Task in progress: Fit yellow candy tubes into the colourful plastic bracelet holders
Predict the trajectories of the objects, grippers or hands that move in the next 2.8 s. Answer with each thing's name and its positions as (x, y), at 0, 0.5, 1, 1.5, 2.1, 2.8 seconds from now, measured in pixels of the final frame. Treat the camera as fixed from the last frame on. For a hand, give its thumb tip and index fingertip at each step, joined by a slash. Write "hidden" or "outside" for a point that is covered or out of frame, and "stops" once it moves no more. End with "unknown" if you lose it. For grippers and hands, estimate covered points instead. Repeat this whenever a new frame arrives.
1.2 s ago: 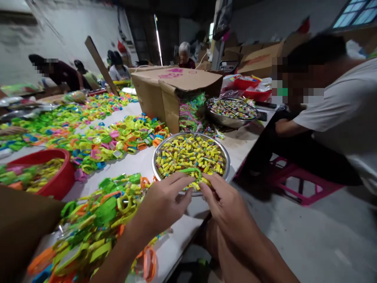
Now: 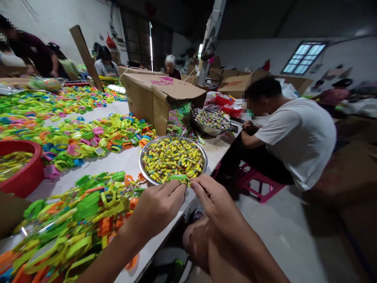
green plastic bracelet holder: (178, 178) (182, 198) (188, 206) (194, 205) (194, 206) (211, 241)
yellow candy tube: (189, 183) (197, 206) (203, 214) (206, 215) (210, 216) (232, 253)
left hand: (181, 190)/(182, 197) (189, 217)/(195, 218) (196, 238)/(203, 227) (195, 234)/(205, 234) (204, 235)/(207, 232) outside/(229, 276)
right hand: (192, 183)/(187, 191) (202, 207)/(196, 218) (202, 218)/(202, 226) (207, 213)/(216, 229) (216, 219)/(203, 224) (237, 264)/(214, 244)

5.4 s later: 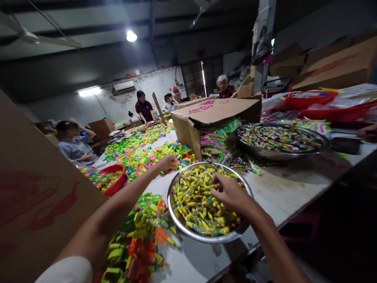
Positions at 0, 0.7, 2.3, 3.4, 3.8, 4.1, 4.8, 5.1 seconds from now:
orange plastic bracelet holder: hidden (190, 168) (136, 190) hidden hidden hidden hidden hidden
yellow plastic bracelet holder: hidden hidden hidden hidden (180, 166) (188, 173) (188, 177) (189, 179)
right hand: (212, 188)/(212, 187) (200, 184)/(199, 188) (195, 199)/(196, 195) (204, 177)/(206, 185) (197, 180)/(196, 184) (198, 184)/(195, 184) (196, 187)/(194, 189) (198, 185)/(196, 191)

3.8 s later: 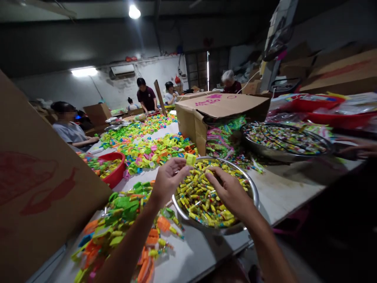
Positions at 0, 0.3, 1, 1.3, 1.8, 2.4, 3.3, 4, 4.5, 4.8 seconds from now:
yellow plastic bracelet holder: (190, 160) (200, 167) (198, 171) (200, 173) (144, 206) hidden hidden hidden hidden hidden
yellow plastic bracelet holder: hidden hidden hidden hidden hidden hidden (191, 178) (195, 190) stops
left hand: (190, 166)/(187, 164) (203, 181)/(206, 178) (200, 185)/(206, 185) (200, 188)/(208, 190) (146, 200)/(147, 200) (185, 161)/(182, 163) (190, 183)/(191, 184) (193, 193)/(195, 197) (196, 196)/(197, 202) (196, 194)/(198, 204)
right hand: (208, 175)/(205, 178) (212, 179)/(208, 179) (207, 181)/(205, 184) (210, 179)/(208, 185) (202, 206)/(199, 203) (209, 200)/(202, 202) (200, 197)/(194, 198) (196, 181)/(200, 188) stops

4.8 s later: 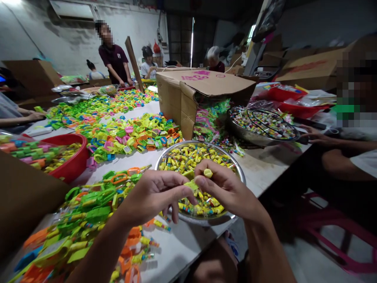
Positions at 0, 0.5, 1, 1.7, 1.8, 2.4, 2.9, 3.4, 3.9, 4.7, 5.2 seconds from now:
yellow plastic bracelet holder: (191, 186) (190, 183) (178, 167) (176, 164) (176, 165) (117, 199) hidden hidden hidden hidden hidden
yellow candy tube: (208, 173) (203, 170) (200, 164) (188, 176) (188, 175) hidden hidden hidden hidden hidden hidden
yellow plastic bracelet holder: hidden hidden hidden hidden hidden hidden hidden hidden (162, 222) outside hidden
yellow candy tube: hidden hidden hidden hidden hidden hidden hidden hidden (183, 201) outside hidden
left hand: (194, 191)/(194, 201) (193, 187)/(195, 195) (183, 178)/(183, 184) (176, 181)/(184, 184) (176, 181)/(184, 184) (110, 197)/(116, 194) (171, 145)/(168, 146) unknown
right hand: (195, 178)/(198, 185) (193, 175)/(193, 182) (193, 170)/(193, 163) (184, 180)/(182, 182) (183, 180)/(184, 184) (195, 188)/(195, 189) (206, 172)/(208, 175) (208, 165)/(210, 169) (181, 214)/(173, 206) outside unknown

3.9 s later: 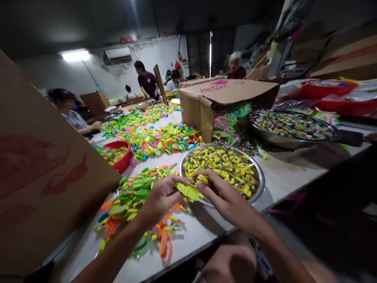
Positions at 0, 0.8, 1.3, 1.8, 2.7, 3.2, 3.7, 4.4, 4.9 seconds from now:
yellow plastic bracelet holder: (188, 191) (195, 281) outside hidden hidden hidden hidden hidden hidden
yellow candy tube: (202, 179) outside outside hidden hidden hidden hidden hidden hidden
blue plastic bracelet holder: hidden hidden hidden hidden hidden hidden hidden (198, 164) (178, 162)
left hand: (189, 191)/(187, 185) outside outside unknown
right hand: (201, 186)/(196, 183) outside outside unknown

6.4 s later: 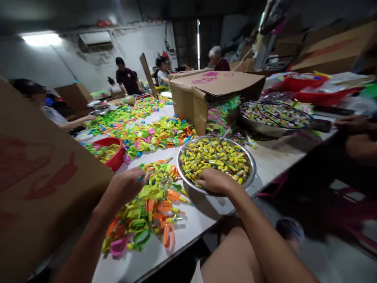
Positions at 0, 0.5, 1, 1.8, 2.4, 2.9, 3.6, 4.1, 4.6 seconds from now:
green plastic bracelet holder: hidden hidden (172, 133) (194, 190) (194, 198) (174, 194) hidden hidden hidden
yellow candy tube: hidden hidden (198, 175) (205, 210) (210, 212) (184, 203) hidden hidden hidden
orange plastic bracelet holder: hidden hidden (172, 151) (172, 151) (172, 151) (172, 151) (172, 151) (175, 142) (182, 162)
left hand: (149, 172)/(144, 179) (178, 144)/(177, 142) (180, 134)/(178, 131) (196, 184)/(202, 178) (196, 193)/(201, 191) (173, 190)/(181, 184) (172, 153)/(171, 154) (178, 145)/(175, 147) (186, 166)/(186, 170)
right hand: (197, 183)/(203, 185) (200, 184)/(203, 190) (200, 177)/(200, 178) (203, 209)/(195, 207) (213, 209)/(201, 220) (181, 200)/(178, 208) (199, 183)/(204, 182) (214, 179)/(210, 178) (208, 168)/(204, 167)

